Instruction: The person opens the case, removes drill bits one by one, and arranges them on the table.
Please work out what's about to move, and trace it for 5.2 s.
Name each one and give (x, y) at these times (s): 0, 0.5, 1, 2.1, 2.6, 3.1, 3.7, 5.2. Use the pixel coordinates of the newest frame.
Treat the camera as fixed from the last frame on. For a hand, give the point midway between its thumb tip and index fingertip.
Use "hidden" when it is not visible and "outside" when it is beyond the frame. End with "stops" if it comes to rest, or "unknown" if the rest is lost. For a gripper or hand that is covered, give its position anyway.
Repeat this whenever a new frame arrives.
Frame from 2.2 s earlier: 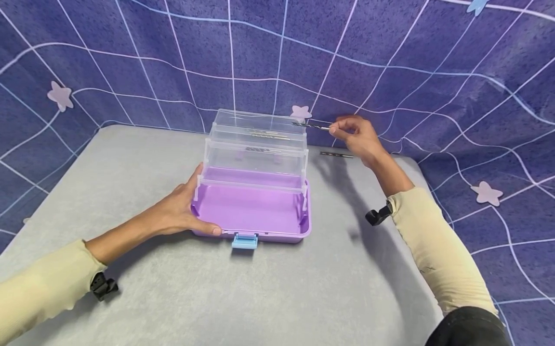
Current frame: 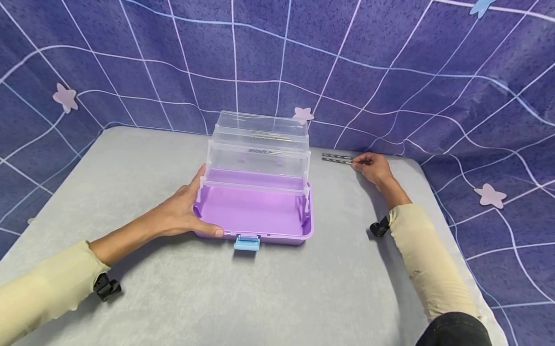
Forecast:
right hand: (347, 163) (346, 162) (346, 161) (342, 147) (327, 137) (310, 125) (285, 124) (285, 130)

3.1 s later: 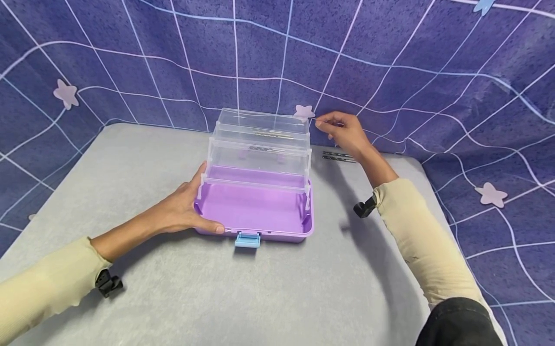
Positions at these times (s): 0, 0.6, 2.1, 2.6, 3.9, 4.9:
medium dark twist drill bit: (271, 132) (271, 132) (275, 129) (277, 127) (300, 121) (328, 135)
right hand: (311, 123) (286, 122) (286, 128) (288, 128) (312, 126) (339, 140)

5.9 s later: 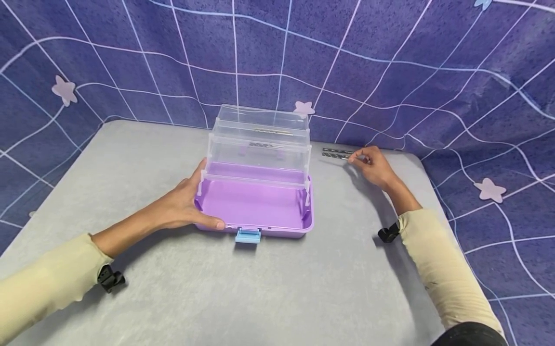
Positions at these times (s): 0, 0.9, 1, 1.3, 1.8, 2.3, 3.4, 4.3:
right hand: (344, 160) (343, 162) (343, 161) (343, 161) (343, 159) (338, 144) (294, 119) (285, 126)

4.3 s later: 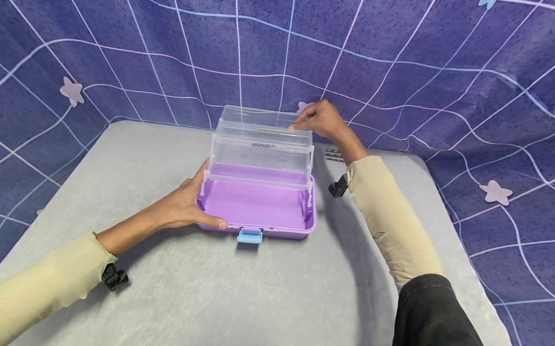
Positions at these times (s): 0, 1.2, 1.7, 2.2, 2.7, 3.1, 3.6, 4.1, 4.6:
thin metal drill bit: (275, 132) (284, 123) (289, 122) (295, 121) (306, 124) (315, 127) (326, 130) (336, 138) (342, 157)
right hand: (287, 127) (294, 126) (298, 124) (305, 123) (317, 128) (326, 130) (336, 133) (347, 141) (352, 157)

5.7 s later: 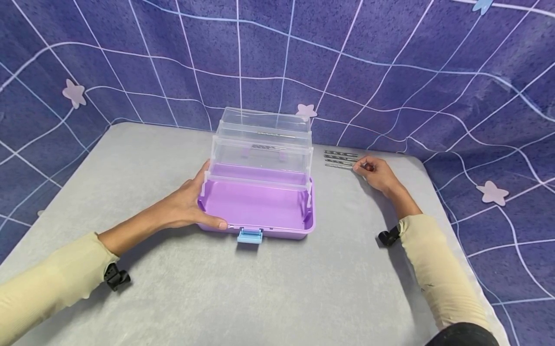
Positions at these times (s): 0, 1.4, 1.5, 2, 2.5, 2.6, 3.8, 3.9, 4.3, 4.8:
right hand: (349, 168) (349, 165) (349, 164) (345, 156) (334, 149) (332, 147) (296, 135) (293, 137) (288, 139) (288, 139)

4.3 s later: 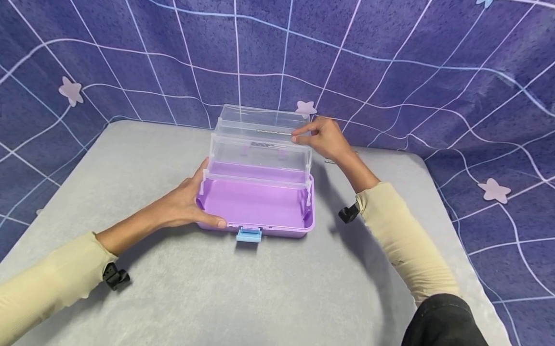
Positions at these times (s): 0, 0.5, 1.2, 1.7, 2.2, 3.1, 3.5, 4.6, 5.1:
thin metal drill bit: (274, 133) (275, 133) (277, 134) (282, 130) (297, 126) (320, 133) (331, 136) (338, 167) (339, 168)
right hand: (287, 137) (287, 137) (289, 137) (294, 133) (308, 130) (329, 137) (342, 140) (351, 166) (349, 168)

